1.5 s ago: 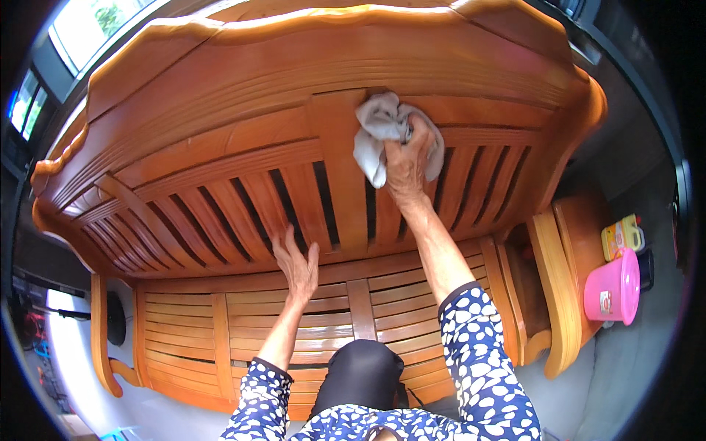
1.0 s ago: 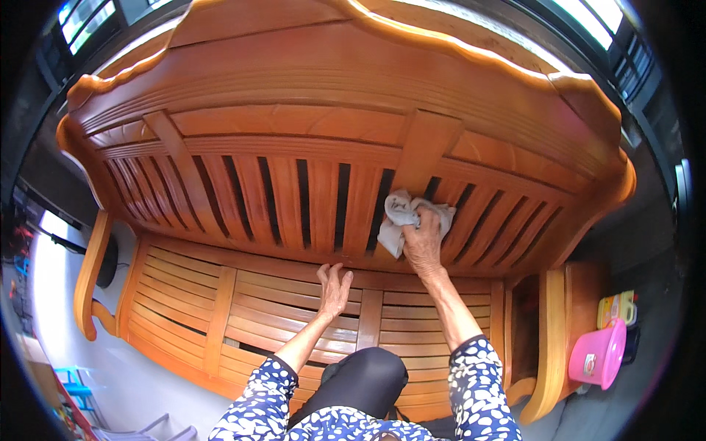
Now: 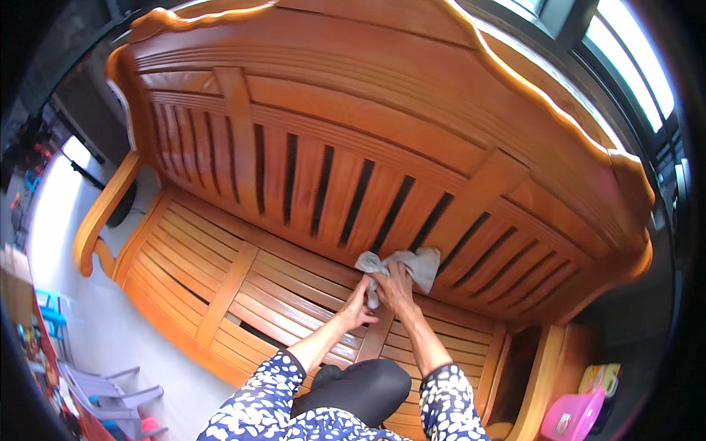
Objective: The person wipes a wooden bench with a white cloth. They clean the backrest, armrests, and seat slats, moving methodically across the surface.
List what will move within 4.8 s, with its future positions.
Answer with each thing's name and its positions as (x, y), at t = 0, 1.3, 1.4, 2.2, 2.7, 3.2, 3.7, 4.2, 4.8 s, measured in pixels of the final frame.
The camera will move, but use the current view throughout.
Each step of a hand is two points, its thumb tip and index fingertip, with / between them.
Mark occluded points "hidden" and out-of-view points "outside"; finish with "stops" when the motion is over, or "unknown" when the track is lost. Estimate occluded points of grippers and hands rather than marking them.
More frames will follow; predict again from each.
white cloth: (399, 269) (321, 187) (338, 136) (349, 161) (397, 315) (481, 369) (415, 279) outside (397, 28)
left hand: (364, 276)/(373, 286) (351, 194)/(321, 166) (372, 139)/(339, 110) (350, 184)/(353, 151) (414, 325)/(388, 281) outside/(410, 398) (218, 378)/(223, 356) (197, 334)/(205, 322) (211, 263)/(218, 254)
right hand: (380, 286)/(371, 272) (501, 99)/(517, 69) (513, 103)/(529, 74) (488, 110)/(506, 70) (419, 341)/(397, 292) (527, 357)/(509, 343) (454, 286)/(460, 224) (253, 32)/outside (399, 47)/(399, 1)

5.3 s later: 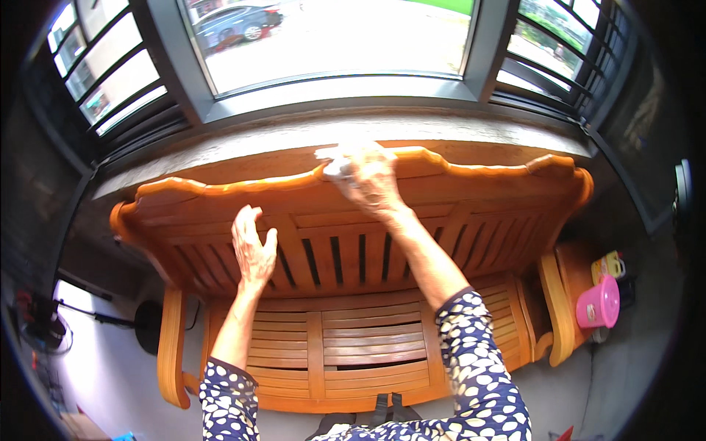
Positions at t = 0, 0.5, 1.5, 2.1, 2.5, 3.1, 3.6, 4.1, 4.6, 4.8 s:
white cloth: (349, 161) (388, 163) (448, 180) (426, 172) (362, 173) (319, 171) (326, 173) (269, 189) (204, 195) (230, 190)
left hand: (271, 232)/(258, 211) (288, 207)/(276, 179) (281, 209)/(272, 177) (283, 207)/(274, 177) (285, 209)/(275, 178) (292, 208)/(281, 176) (298, 206)/(284, 175) (204, 210)/(180, 164) (192, 199)/(185, 172) (205, 209)/(186, 172)
right hand: (338, 172)/(341, 148) (392, 186)/(399, 171) (449, 181)/(458, 168) (407, 177)/(433, 179) (348, 196)/(367, 182) (304, 179)/(305, 166) (324, 192)/(314, 180) (267, 193)/(259, 178) (204, 206)/(194, 190) (235, 215)/(220, 208)

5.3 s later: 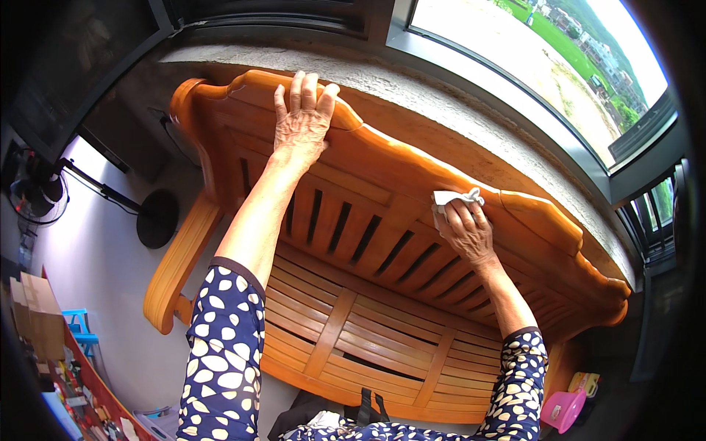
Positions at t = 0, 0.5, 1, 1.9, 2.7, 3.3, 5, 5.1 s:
white cloth: (456, 204) (352, 173) (447, 219) (368, 138) (525, 223) (411, 171) (372, 166) (384, 179)
left hand: (324, 140)/(334, 86) (320, 139)/(337, 87) (318, 138)/(335, 86) (310, 132)/(333, 88) (334, 161)/(332, 108) (361, 300)/(353, 280) (338, 331)/(332, 317) (335, 334)/(331, 321)
right hand: (446, 219)/(440, 209) (344, 189)/(334, 169) (440, 233)/(433, 218) (363, 150)/(357, 123) (517, 232)/(518, 222) (393, 189)/(384, 177) (371, 182)/(354, 168) (379, 188)/(365, 176)

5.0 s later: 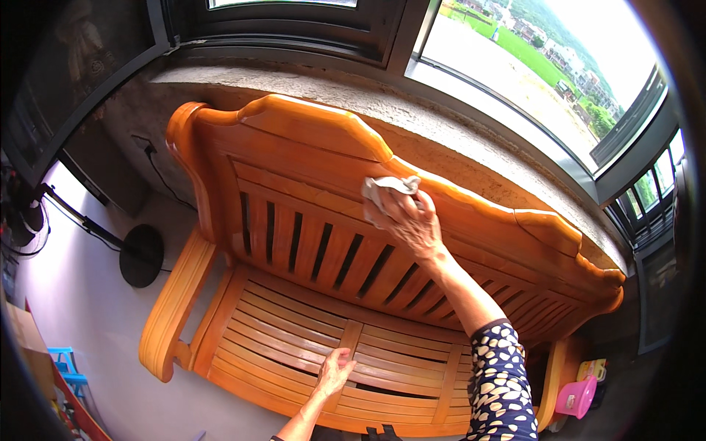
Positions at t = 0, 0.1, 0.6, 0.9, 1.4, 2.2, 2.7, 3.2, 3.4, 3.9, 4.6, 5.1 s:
white cloth: (388, 195) (400, 207) (291, 152) (311, 177) (387, 222) (499, 266) (482, 351) (470, 379) (477, 375) (416, 342) (372, 322) (379, 308)
left hand: (356, 363)/(347, 350) (353, 366)/(346, 354) (334, 368)/(327, 356) (334, 372)/(326, 359) (358, 376)/(350, 363) (393, 382)/(384, 370) (486, 374)/(470, 352) (453, 367)/(449, 362) (428, 365)/(430, 363) (343, 326)/(369, 316) (338, 295)/(353, 292) (369, 303)/(375, 287)
right hand: (386, 211)/(371, 198) (394, 217)/(382, 206) (298, 173)/(290, 154) (318, 195)/(307, 174) (389, 234)/(381, 221) (497, 280)/(497, 267) (503, 364)/(500, 341) (501, 372)/(500, 368) (529, 354)/(527, 353) (480, 323)/(472, 312) (420, 316)/(417, 311) (385, 281)/(392, 266)

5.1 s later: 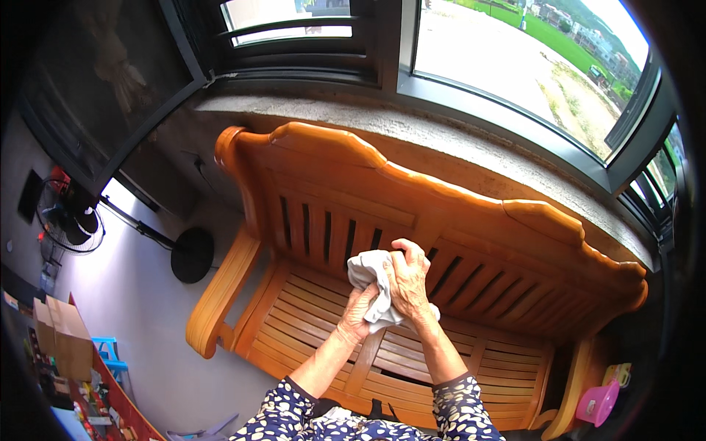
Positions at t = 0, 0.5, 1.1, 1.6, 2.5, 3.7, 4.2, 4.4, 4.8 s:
white cloth: (382, 287) (322, 129) (325, 128) (283, 128) (269, 143) (275, 150) (311, 143) (345, 152) (341, 153)
left hand: (373, 281)/(381, 270) (358, 145)/(343, 125) (334, 137)/(318, 132) (299, 130)/(283, 128) (277, 124)/(267, 125) (284, 135)/(269, 130) (346, 138)/(335, 122) (392, 169)/(387, 143) (377, 166)/(372, 141)
right hand: (386, 263)/(392, 251) (431, 191)/(439, 183) (428, 191)/(438, 183) (428, 190)/(439, 183) (438, 190)/(449, 180) (445, 192)/(455, 178) (440, 190)/(451, 178) stops

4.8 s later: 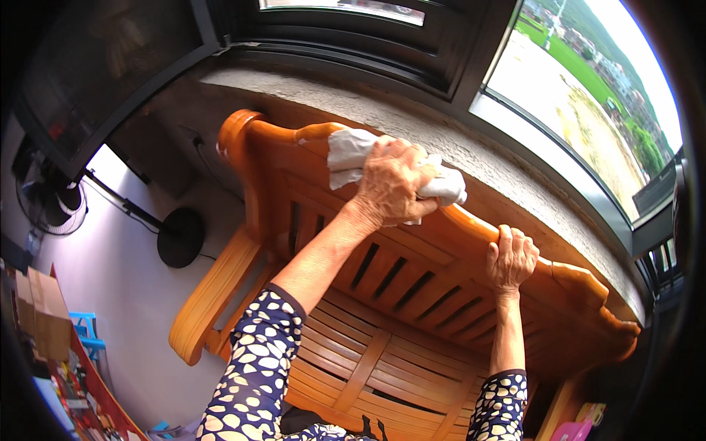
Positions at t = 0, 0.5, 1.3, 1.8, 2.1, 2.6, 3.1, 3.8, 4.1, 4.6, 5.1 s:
white cloth: (392, 172) (329, 136) (407, 182) (330, 141) (294, 143) (269, 128) (277, 139) (253, 126) (258, 125) (284, 170) (272, 167)
left hand: (434, 199)/(435, 166) (332, 127)/(327, 118) (446, 197)/(422, 164) (346, 141)/(325, 121) (305, 145)/(298, 128) (269, 124)/(262, 109) (277, 134)/(271, 117) (253, 111)/(247, 111) (269, 123)/(259, 111) (303, 179)/(277, 168) (285, 170)/(268, 158)
right hand: (492, 241)/(505, 226) (491, 239)/(503, 227) (489, 238)/(501, 223) (495, 240)/(508, 225) (499, 245)/(513, 230) (503, 247)/(517, 233) (496, 240)/(510, 227) (504, 242)/(516, 231) stops

